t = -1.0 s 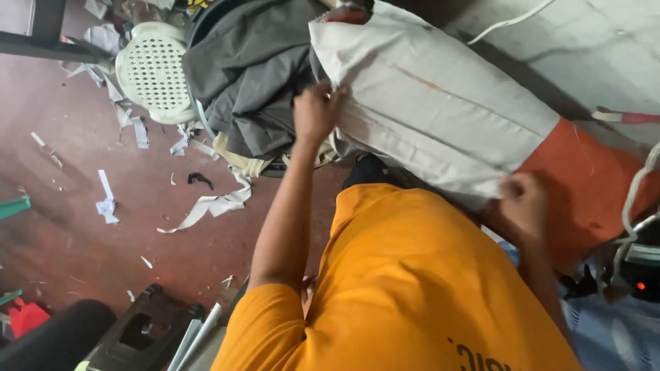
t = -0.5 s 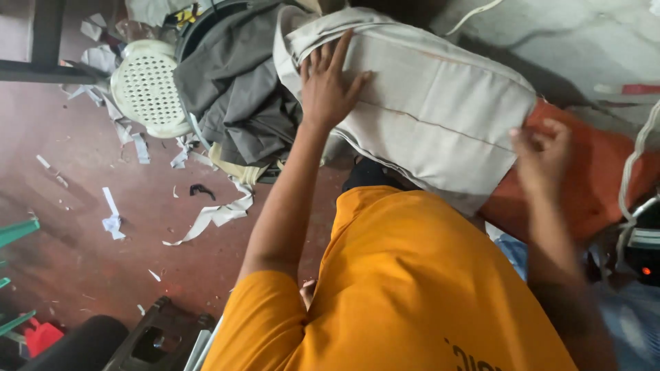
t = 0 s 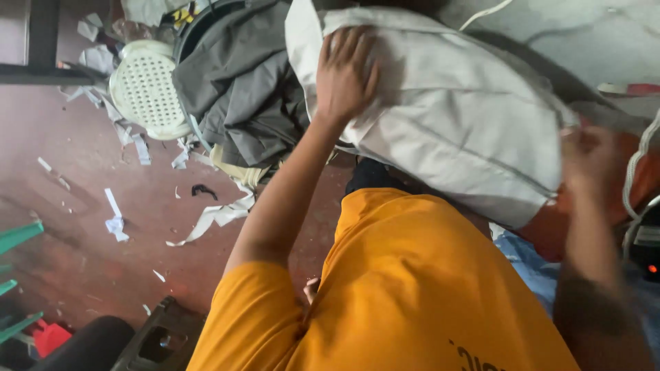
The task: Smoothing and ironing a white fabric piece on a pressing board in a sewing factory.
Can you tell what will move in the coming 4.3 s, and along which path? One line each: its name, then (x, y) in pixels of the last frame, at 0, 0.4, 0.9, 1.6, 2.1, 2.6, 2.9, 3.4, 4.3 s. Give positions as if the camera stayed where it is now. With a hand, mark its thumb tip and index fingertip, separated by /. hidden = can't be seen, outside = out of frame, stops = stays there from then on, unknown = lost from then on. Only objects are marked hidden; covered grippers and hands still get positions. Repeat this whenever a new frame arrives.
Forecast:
white fabric piece: (433, 113) (435, 106) (439, 111) (452, 110) (448, 116) (453, 111) (455, 110) (450, 111) (457, 112)
left hand: (378, 58)/(375, 27) (339, 17)/(325, 9) outside (356, 69)/(343, 52) (351, 115)/(346, 99) (388, 151)/(399, 114) (449, 149)/(476, 123) (456, 148)/(467, 138) (472, 178)/(489, 141)
right hand: (573, 127)/(587, 132) (531, 155)/(559, 128) (543, 142)/(566, 124) (536, 158)/(559, 156) (515, 206)/(547, 195) (499, 226)/(521, 206) (505, 173)/(521, 154) (488, 164)/(493, 148) (505, 195)/(556, 163)

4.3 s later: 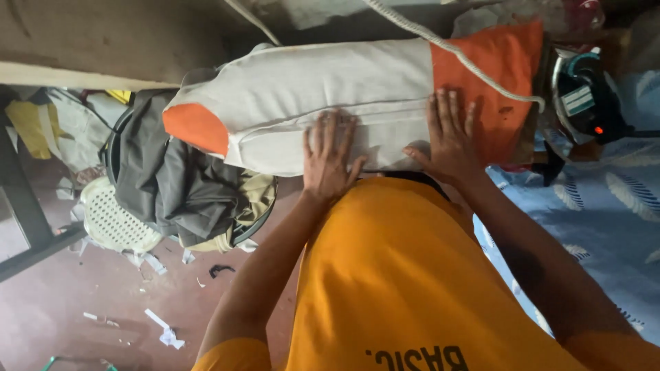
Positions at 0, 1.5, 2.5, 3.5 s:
red spray bottle with black nozzle: (539, 165) (417, 165) (354, 141) (472, 146)
left hand: (366, 155)/(355, 118) (267, 147)/(241, 124) (294, 147)/(261, 116) (393, 144)/(386, 112)
right hand: (403, 153)/(428, 100) (395, 140)/(391, 146) (309, 124)/(328, 130) (428, 117)/(447, 126)

